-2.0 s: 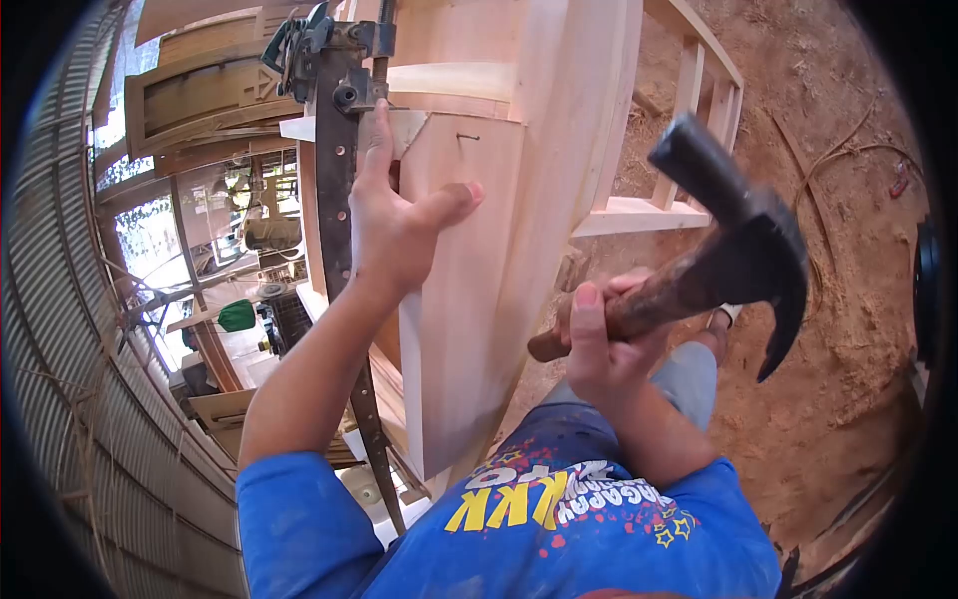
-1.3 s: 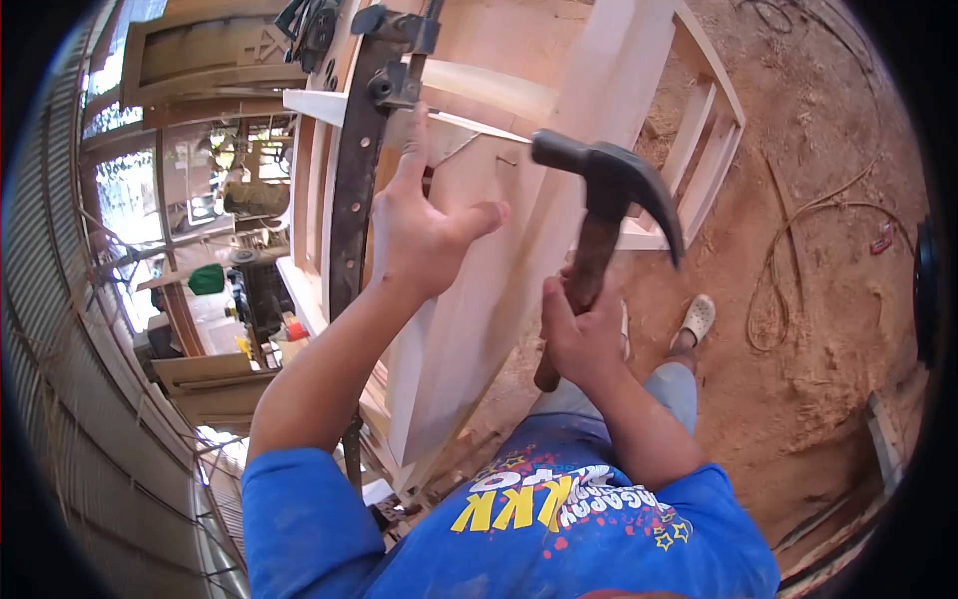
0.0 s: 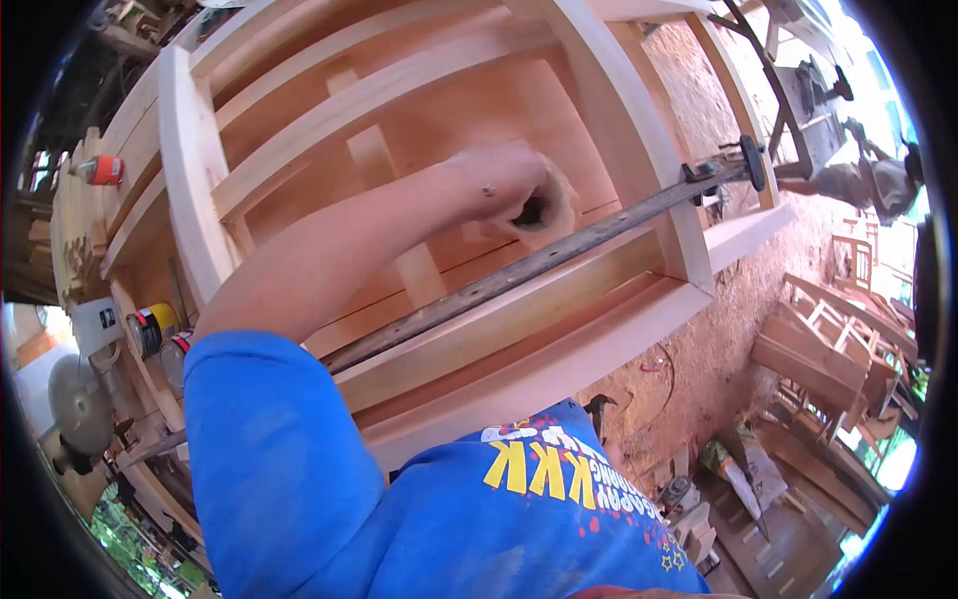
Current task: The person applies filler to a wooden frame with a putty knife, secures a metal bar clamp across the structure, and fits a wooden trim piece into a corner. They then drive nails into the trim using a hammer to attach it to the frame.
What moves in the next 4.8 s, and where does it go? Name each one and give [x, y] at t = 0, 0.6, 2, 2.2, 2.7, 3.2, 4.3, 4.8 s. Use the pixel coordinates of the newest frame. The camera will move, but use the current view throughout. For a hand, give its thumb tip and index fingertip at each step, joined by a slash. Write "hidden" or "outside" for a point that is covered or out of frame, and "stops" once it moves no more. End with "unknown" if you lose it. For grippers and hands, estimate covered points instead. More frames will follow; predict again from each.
claw hammer with wooden handle: [597, 419] [595, 433] [576, 430] [557, 449] [492, 482] [414, 492] [366, 496] [362, 485]
small metal nail: hidden hidden hidden [367, 545] hidden hidden [404, 512] [398, 497]
left hand: [518, 201]/[523, 198] [532, 218]/[525, 210] [320, 536]/[332, 518] [385, 549]/[387, 542] [399, 476]/[384, 444] [392, 456]/[389, 415] [391, 516]/[397, 500] [386, 501]/[388, 485]
right hand: [594, 447]/[601, 444] [584, 447]/[593, 446] [569, 441]/[575, 440] [548, 459]/[553, 458] [482, 484]/[486, 485] [405, 488]/[409, 490] [351, 494]/[355, 491] [348, 486]/[353, 482]

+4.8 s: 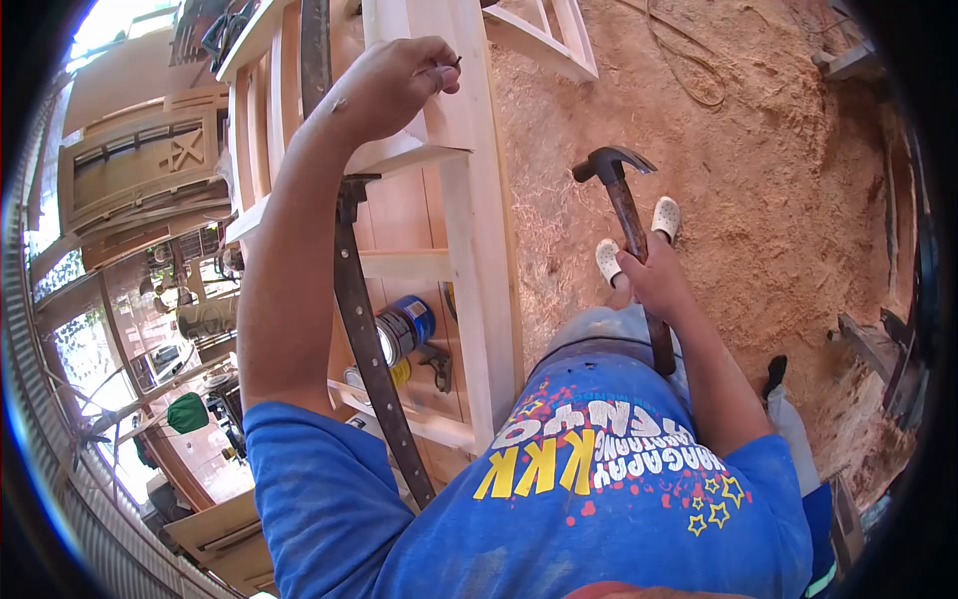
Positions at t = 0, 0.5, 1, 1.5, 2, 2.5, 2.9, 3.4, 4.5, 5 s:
claw hammer with wooden handle: [635, 240] [648, 228] [625, 11] [246, 120] [298, 153] [316, 155] [286, 162] [281, 160] [280, 156] [340, 132]
long metal bar clamp: [347, 255] [347, 255] [347, 255] [347, 255] [347, 255] [480, 195] [523, 211] [532, 209] [530, 197] [329, 173]
small metal nail: [455, 61] [408, 21] hidden hidden hidden hidden [267, 157] [267, 154] [269, 149] hidden
left hand: [448, 72]/[440, 72] [402, 31]/[410, 17] [310, 99]/[304, 110] [238, 127]/[261, 112] [242, 164]/[259, 165] [249, 167]/[274, 165] [248, 172]/[270, 168] [249, 170]/[272, 164] [252, 160]/[277, 156] [261, 160]/[280, 162]
right hand: [621, 257]/[629, 254] [635, 246]/[642, 246] [636, 40]/[639, 19] [277, 98]/[268, 91] outside outside outside outside outside outside

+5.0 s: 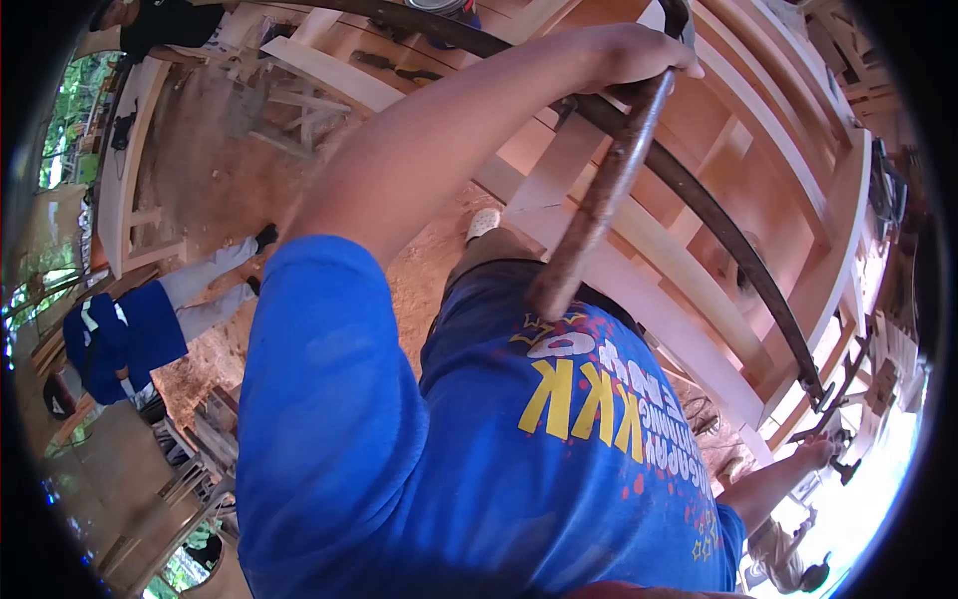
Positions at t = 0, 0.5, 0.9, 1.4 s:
claw hammer with wooden handle: [621, 165] [662, 209] [532, 428] [401, 386]
left hand: [698, 76]/[671, 86] [748, 112]/[697, 122] [637, 234]/[648, 237] [509, 340]/[527, 336]
right hand: [829, 436]/[828, 434] [678, 256]/[712, 238] [523, 402]/[531, 412] [403, 373]/[406, 371]

